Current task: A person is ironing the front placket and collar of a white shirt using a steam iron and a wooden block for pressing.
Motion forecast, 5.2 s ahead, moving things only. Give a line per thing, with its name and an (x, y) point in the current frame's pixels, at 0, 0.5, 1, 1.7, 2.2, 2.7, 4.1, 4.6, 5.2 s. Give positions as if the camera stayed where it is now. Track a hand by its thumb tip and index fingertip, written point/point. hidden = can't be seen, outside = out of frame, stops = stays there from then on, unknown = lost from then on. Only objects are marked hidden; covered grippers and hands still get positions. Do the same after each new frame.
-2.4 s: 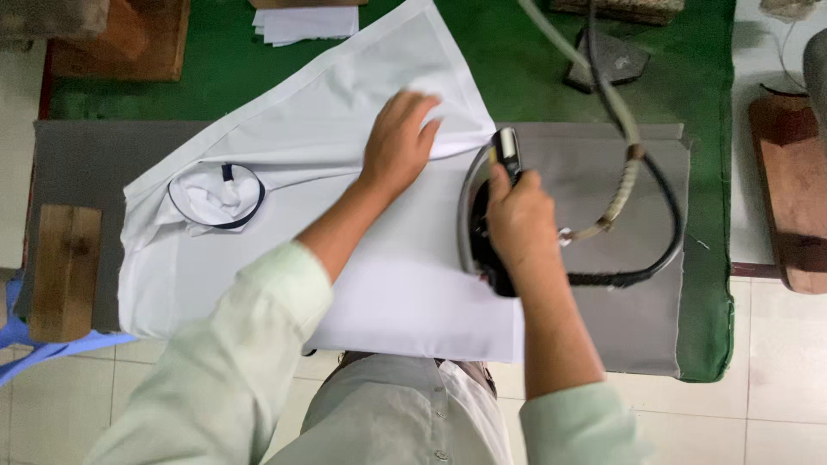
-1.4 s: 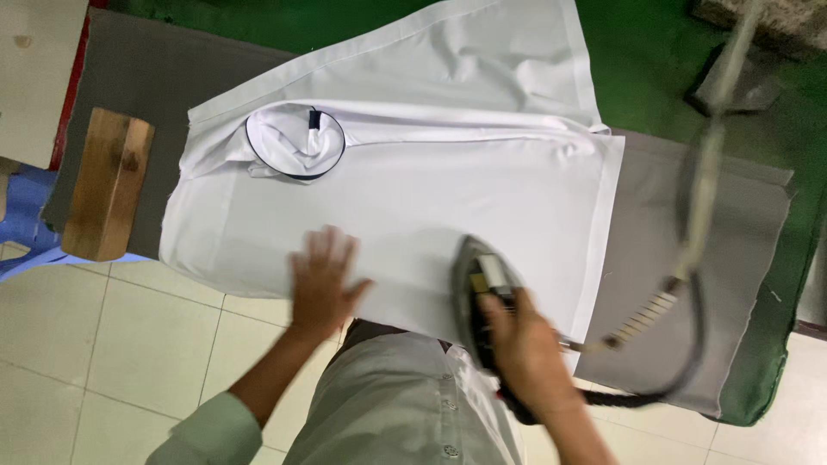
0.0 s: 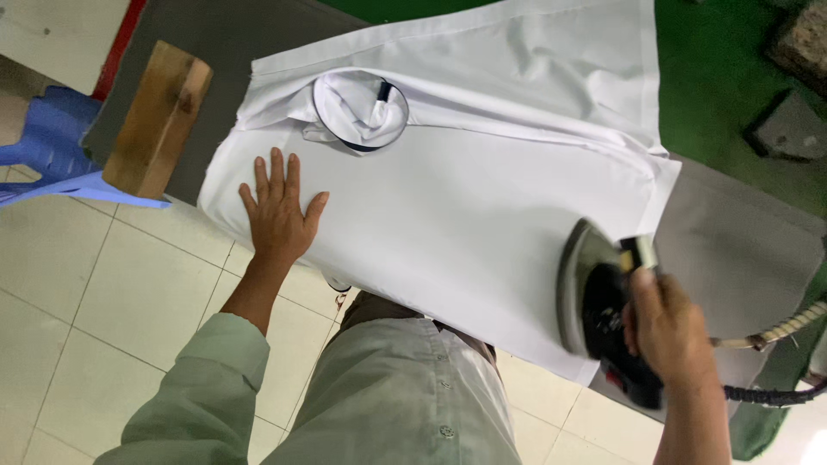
black steam iron: (614, 310) (420, 243) (316, 228) (672, 305) (808, 231) (762, 227) stops
left hand: (325, 196)/(292, 157) (315, 190)/(284, 154) (273, 181)/(260, 153) (293, 187)/(269, 155) (352, 152)/(352, 141) (325, 111)/(308, 72) (230, 234)/(229, 232) (253, 216)/(248, 218) (304, 206)/(280, 167)
right hand: (642, 272)/(632, 319) (392, 221)/(425, 237) (264, 235)/(311, 233) (684, 280)/(671, 311) outside (815, 250)/(798, 287) unknown

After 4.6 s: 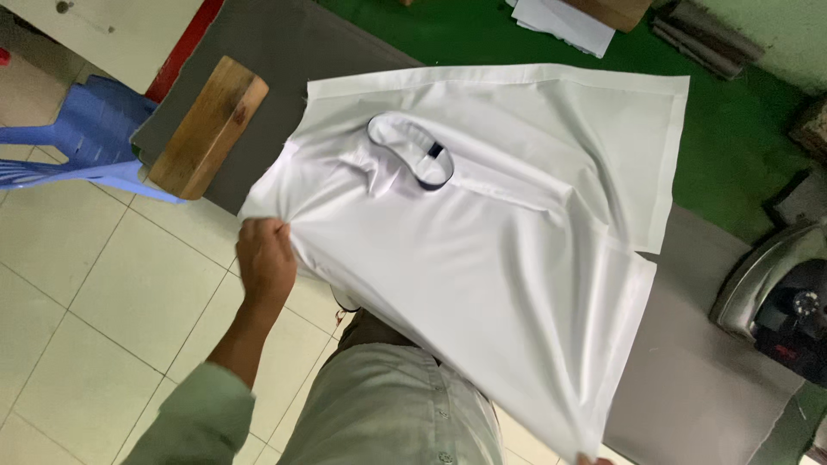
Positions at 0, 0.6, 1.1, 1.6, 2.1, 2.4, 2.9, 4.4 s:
white shirt: (478, 226) (484, 223) (496, 233) (506, 242) (508, 247) (499, 240) (493, 250) (485, 237)
left hand: (283, 227)/(278, 229) (339, 224)/(322, 185) (361, 135)/(356, 100) (369, 114)/(380, 118) (413, 170)/(430, 162) (339, 228)/(343, 191) (358, 226)/(371, 202) (341, 218)/(332, 207)

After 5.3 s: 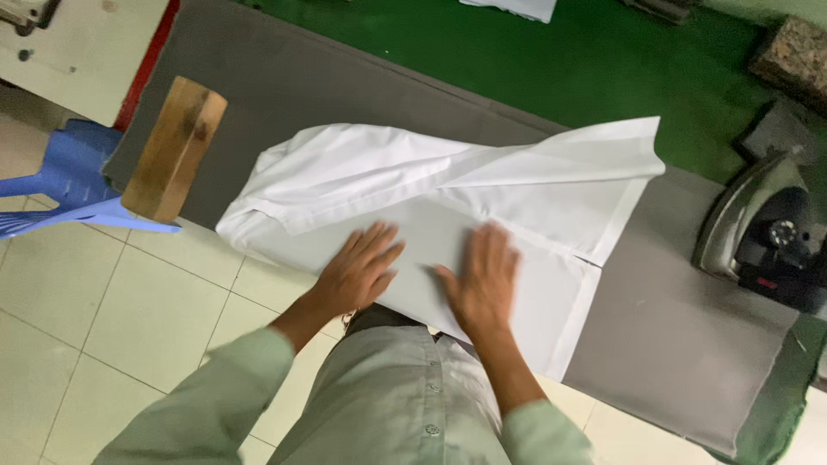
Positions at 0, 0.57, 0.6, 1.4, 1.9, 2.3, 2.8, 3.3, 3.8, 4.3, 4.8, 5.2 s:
black steam iron: (765, 232) (765, 232) (765, 232) (626, 277) (546, 303) (457, 239) (462, 223) (420, 200) (417, 199) (395, 219) (348, 246) (445, 274)
left hand: (389, 267)/(400, 242) (430, 233)/(441, 195) (434, 243)/(443, 204) (481, 332)/(482, 282) (401, 248)/(380, 206) (387, 218)/(387, 194) (378, 187)/(381, 158) (359, 184)/(356, 151) (351, 185)/(352, 149) (325, 213)/(318, 188) (286, 225)/(289, 202) (370, 243)/(351, 204)
right hand: (440, 268)/(481, 231) (546, 247)/(606, 235) (520, 255)/(578, 235) unknown

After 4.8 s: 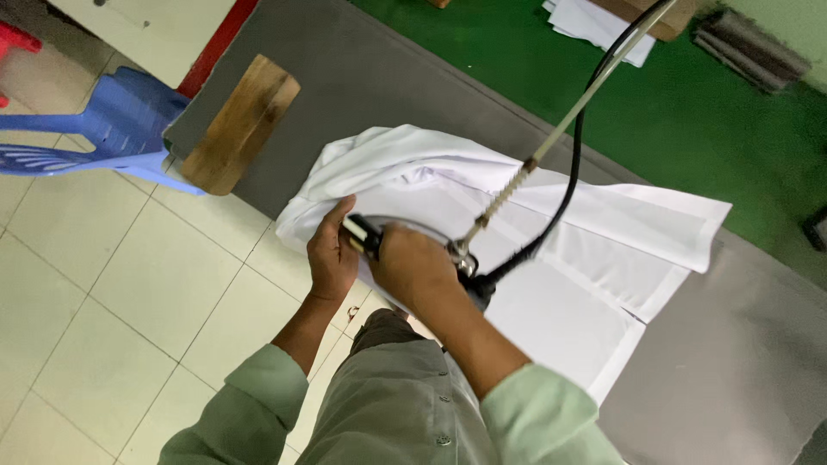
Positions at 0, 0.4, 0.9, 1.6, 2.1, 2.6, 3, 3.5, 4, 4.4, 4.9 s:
black steam iron: (407, 258) (501, 306) (540, 337) (567, 271) (560, 270) (597, 294) (615, 303) (621, 317) (578, 365) (489, 346) (617, 321)
left hand: (344, 224)/(353, 202) (421, 256)/(409, 213) (441, 264)/(427, 218) (483, 242)/(475, 202) (507, 275)/(505, 233) (522, 364)/(536, 320) (521, 364)/(535, 321) (511, 347)/(516, 297) (405, 243)/(386, 200) (388, 230)/(369, 193) (484, 256)/(495, 232)
right hand: (375, 257)/(392, 246) (473, 296)/(493, 290) (519, 324)/(542, 327) (557, 220)/(581, 233) (564, 219)/(573, 242) (628, 239)/(635, 266) (653, 249)/(652, 278) (654, 263)/(653, 292) (561, 339)/(571, 352) (445, 352)/(475, 352) (636, 271)/(643, 296)

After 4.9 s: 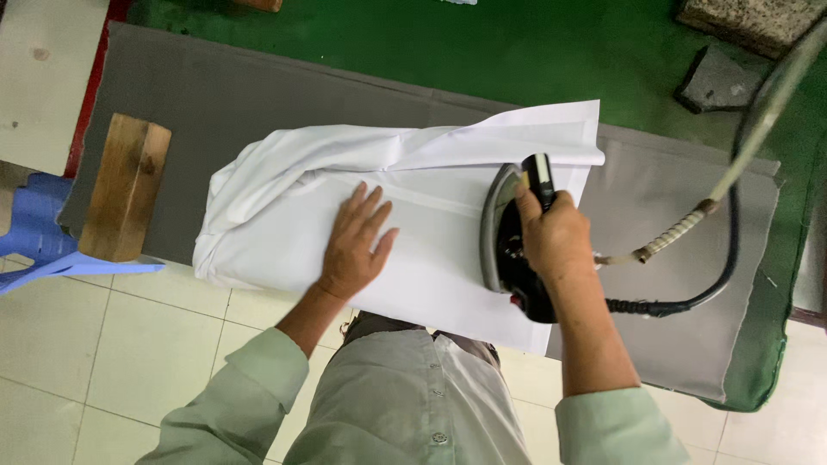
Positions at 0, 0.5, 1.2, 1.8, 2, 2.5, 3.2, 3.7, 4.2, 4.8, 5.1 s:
black steam iron: (523, 243) (535, 230) (509, 222) (547, 236) (561, 238) (573, 241) (606, 252) (643, 269) (640, 275) (499, 235) (533, 209)
wooden pressing block: (124, 187) (128, 188) (419, 248) (457, 246) (474, 242) (488, 241) (526, 257) (549, 252) (506, 260) (384, 228) (380, 228)
left hand: (388, 227)/(385, 201) (157, 191)/(98, 145) (441, 249)/(435, 194) (485, 248)/(486, 200) (499, 245)/(501, 195) (514, 245)/(516, 194) (552, 257)/(550, 206) (571, 254)/(570, 204) (531, 265)/(537, 217) (408, 226)/(397, 181) (481, 270)/(459, 229)
right hand: (518, 191)/(541, 211) (533, 173)/(555, 215) (488, 173)/(515, 193) (537, 185)/(560, 206) (551, 185)/(575, 207) (571, 192)/(591, 214) (598, 203)/(616, 224) (641, 233)/(644, 251) (658, 223)/(659, 272) (485, 193)/(511, 209) (510, 176)/(541, 188)

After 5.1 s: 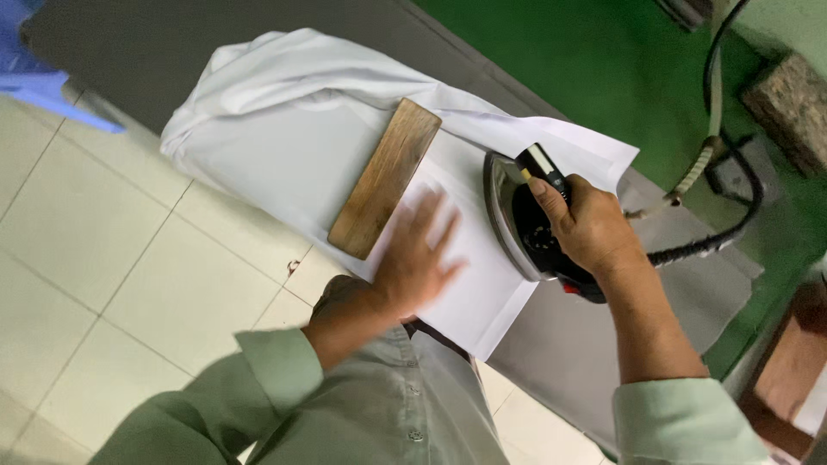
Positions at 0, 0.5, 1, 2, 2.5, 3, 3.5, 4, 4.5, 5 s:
black steam iron: (543, 222) (558, 216) (560, 233) (570, 222) (576, 230) (589, 241) (627, 270) (670, 347) (555, 276) (562, 263)
wooden pressing block: (385, 178) (385, 178) (385, 178) (385, 178) (385, 178) (387, 177) (496, 194) (513, 202) (415, 145) (410, 140)
left hand: (467, 261)/(464, 212) (557, 332)/(534, 281) (577, 328)/(551, 280) (585, 323)/(563, 282) (584, 327)/(568, 285) (416, 189)/(366, 149) (488, 218)/(515, 177) (496, 232)/(537, 189) (405, 178)/(441, 132) (395, 167)/(438, 128)
right hand: (537, 181)/(558, 205) (532, 189)/(558, 186) (531, 217)/(554, 203) (546, 192)/(571, 189) (552, 202)/(576, 199) (571, 216)/(591, 217) (631, 231)/(643, 247) (683, 306)/(687, 344) (540, 239)/(560, 262) (545, 225)/(567, 247)

